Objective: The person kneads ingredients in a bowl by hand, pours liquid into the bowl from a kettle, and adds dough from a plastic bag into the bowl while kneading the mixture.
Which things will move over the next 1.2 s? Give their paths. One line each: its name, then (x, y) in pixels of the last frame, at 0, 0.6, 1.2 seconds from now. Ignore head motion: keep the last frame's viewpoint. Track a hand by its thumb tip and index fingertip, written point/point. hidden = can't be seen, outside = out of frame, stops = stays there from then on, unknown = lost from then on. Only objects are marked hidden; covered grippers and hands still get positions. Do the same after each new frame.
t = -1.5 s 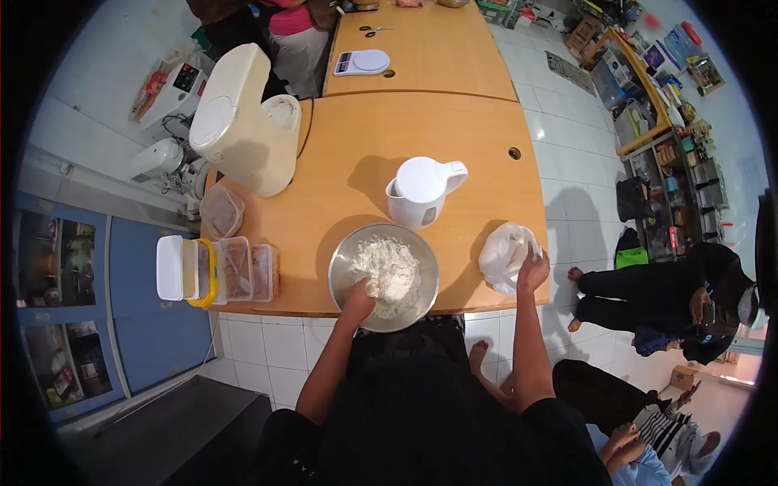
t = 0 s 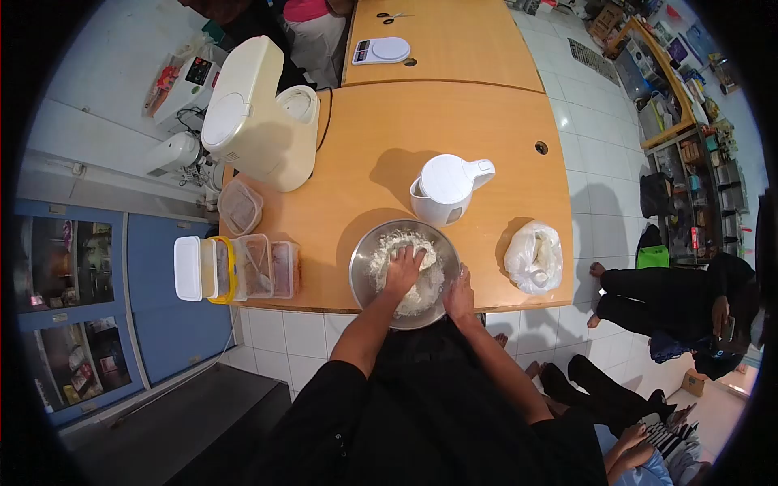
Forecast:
left hand: (415, 264)/(419, 252) (406, 291)/(412, 264) (412, 296)/(424, 268)

